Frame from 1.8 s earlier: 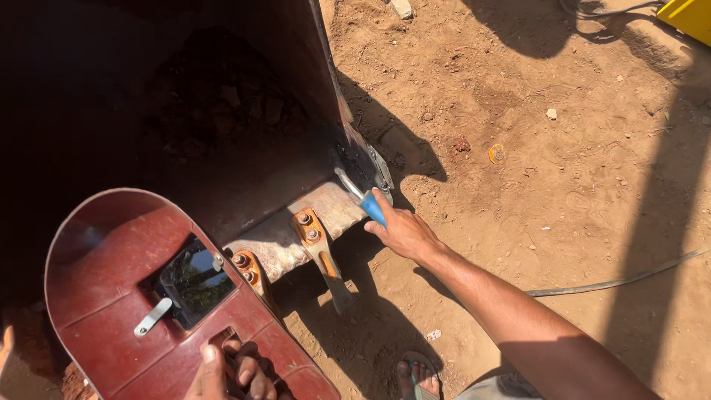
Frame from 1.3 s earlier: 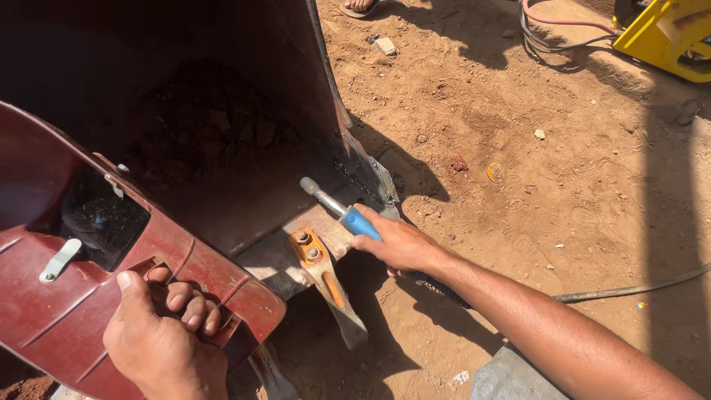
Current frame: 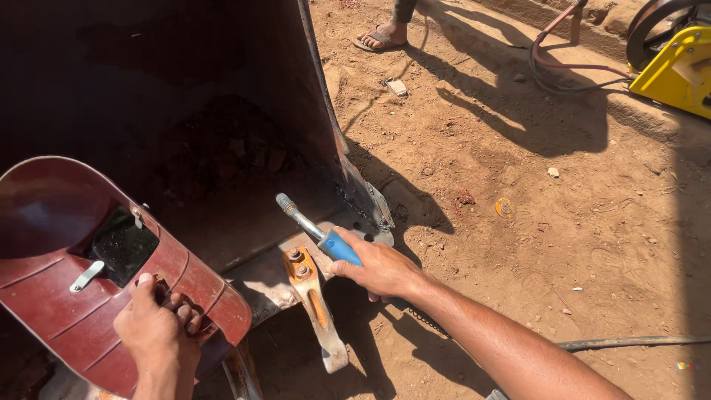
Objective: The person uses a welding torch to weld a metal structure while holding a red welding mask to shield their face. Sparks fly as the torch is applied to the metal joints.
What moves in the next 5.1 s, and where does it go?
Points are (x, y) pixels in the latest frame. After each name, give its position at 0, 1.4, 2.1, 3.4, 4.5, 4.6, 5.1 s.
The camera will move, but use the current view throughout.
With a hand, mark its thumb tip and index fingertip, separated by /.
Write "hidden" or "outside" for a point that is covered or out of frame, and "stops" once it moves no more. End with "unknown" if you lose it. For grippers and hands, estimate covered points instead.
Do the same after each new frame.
red welding mask: (117, 278) (97, 263) (104, 252) (108, 262) (96, 265) stops
welding torch with blue handle: (339, 249) (332, 262) stops
left hand: (147, 272)/(161, 292) (131, 270)/(141, 302) (139, 280)/(143, 300) (129, 280)/(128, 323) (134, 278)/(139, 315) (133, 279)/(138, 316) (140, 276)/(140, 316)
right hand: (334, 267)/(334, 222) (326, 283)/(329, 237) stops

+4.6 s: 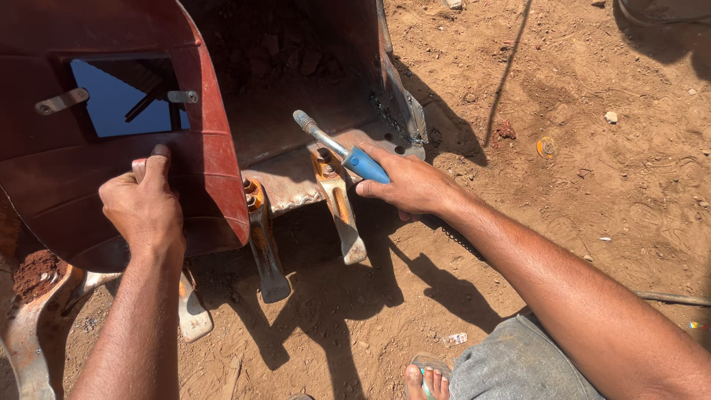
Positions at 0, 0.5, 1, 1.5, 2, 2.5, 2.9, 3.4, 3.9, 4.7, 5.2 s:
red welding mask: (122, 131) (127, 128) (343, 215) (423, 338) (423, 338) hidden hidden hidden hidden (376, 338) (137, 94)
welding torch with blue handle: (366, 166) (366, 166) (349, 100) (390, 159) (409, 159) (391, 173) (381, 175) (389, 163) (389, 163) (411, 152) (427, 142)
left hand: (160, 155)/(166, 192) (167, 153)/(168, 192) (285, 226)/(267, 212) outside/(420, 391) (317, 304)/(306, 294) (320, 342)/(313, 322) (316, 333)/(284, 324) (328, 311)/(306, 303) (334, 357)/(319, 336) (343, 352)/(338, 309) (185, 109)/(189, 141)
right hand: (360, 188)/(367, 142) (359, 189)/(365, 141) (380, 158)/(371, 117) (384, 185)/(386, 133) (396, 188)/(409, 136) (380, 202)/(390, 146) (370, 202)/(377, 149) (377, 189)/(385, 140) (378, 186)/(388, 140) (399, 169)/(403, 132) (414, 156)/(420, 123)

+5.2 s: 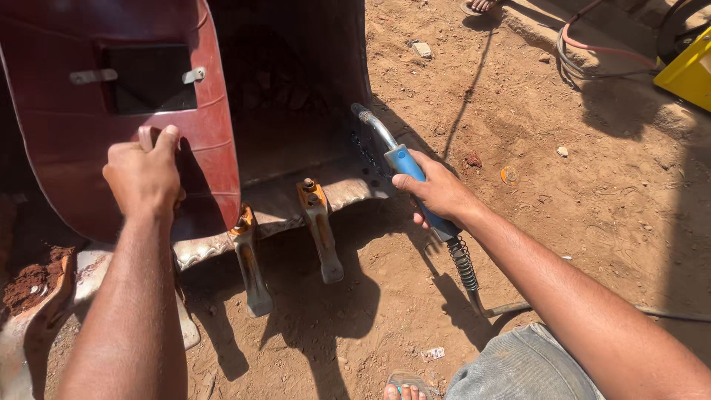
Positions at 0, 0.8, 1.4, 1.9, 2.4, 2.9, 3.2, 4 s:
red welding mask: (128, 111) (138, 126) (140, 126) (139, 124) stops
welding torch with blue handle: (405, 167) (407, 176) stops
left hand: (171, 128)/(173, 160) (173, 150)/(172, 178) (173, 148)/(173, 177) (172, 148)/(172, 177) (169, 144)/(171, 174) stops
right hand: (394, 179)/(399, 150) (399, 191)/(404, 164) (398, 192)/(402, 165) (396, 194)/(401, 167) (397, 194)/(400, 167) (398, 195)/(401, 170) (398, 195)/(400, 172) (396, 196)/(401, 176)

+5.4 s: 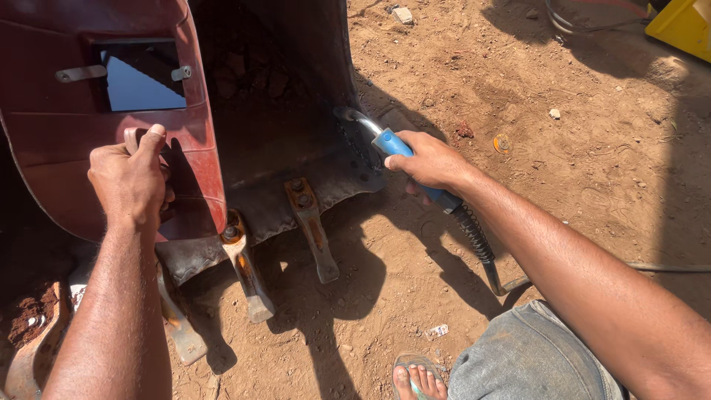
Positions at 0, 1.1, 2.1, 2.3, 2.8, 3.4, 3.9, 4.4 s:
red welding mask: (113, 109) (224, 132) (309, 149) (305, 147) (294, 145) (292, 147) (276, 138) (258, 136)
welding torch with blue handle: (394, 148) (379, 133) (412, 162) (412, 161) (410, 164) (412, 163) (384, 131) (379, 139)
left hand: (157, 128)/(161, 168) (243, 154)/(232, 172) (314, 167)/(295, 181) (311, 164)/(296, 180) (304, 160)/(288, 178) (303, 161)/(287, 182) (288, 153)/(274, 176) (273, 153)/(262, 173)
right hand: (386, 166)/(385, 145) (375, 140)/(377, 138) (363, 135)/(369, 144) (366, 129)/(372, 140) (364, 126)/(369, 133) (365, 123)/(372, 128) (375, 136)/(373, 130) (376, 149)/(377, 142)

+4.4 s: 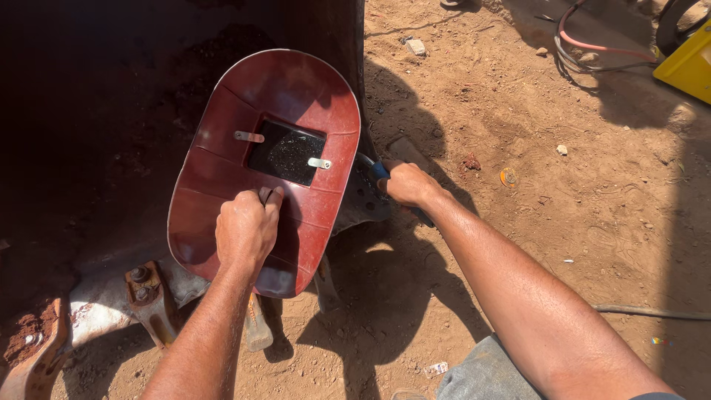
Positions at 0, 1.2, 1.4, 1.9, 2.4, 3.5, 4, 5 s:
red welding mask: (265, 172) (244, 171) (234, 163) (145, 123) (128, 153) (107, 156) (106, 145) (112, 141)
welding torch with blue handle: (384, 174) (385, 169) (387, 165) (398, 163) (409, 165) (410, 170) (400, 160) (400, 162)
left hand: (279, 190)/(267, 208) (264, 185)/(249, 208) (254, 181)/(242, 205) (181, 137)/(172, 168) (153, 158)/(156, 180) (130, 156)/(118, 178) (140, 152)/(137, 178) (144, 151)/(141, 175)
right hand: (381, 184)/(382, 177) (384, 178)/(386, 173) (385, 174)/(384, 162) (395, 168)/(395, 166) (405, 171)/(398, 151) (410, 177)/(399, 156) (399, 169)/(387, 148) (396, 172)/(389, 156)

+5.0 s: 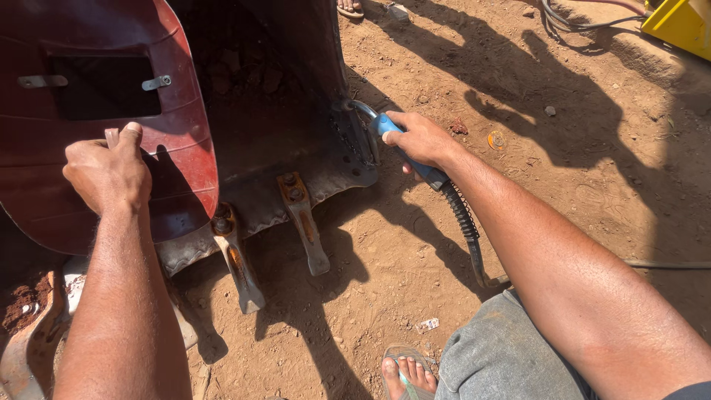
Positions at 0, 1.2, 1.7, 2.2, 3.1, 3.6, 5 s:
red welding mask: (98, 117) (93, 113) (95, 115) (98, 113) (250, 133) (244, 125) (242, 129)
welding torch with blue handle: (392, 130) (390, 131) (387, 134) (386, 138) (380, 144) stops
left hand: (131, 127)/(131, 152) (129, 125)/(133, 154) (132, 124)/(138, 160) (140, 123)/(146, 164) (267, 149)/(242, 163) (261, 142)/(237, 155) (259, 146)/(235, 165)
right hand: (388, 140)/(381, 125) (386, 142)/(377, 127) (384, 143)/(379, 131) (383, 147)/(382, 131) (378, 155)/(387, 154) stops

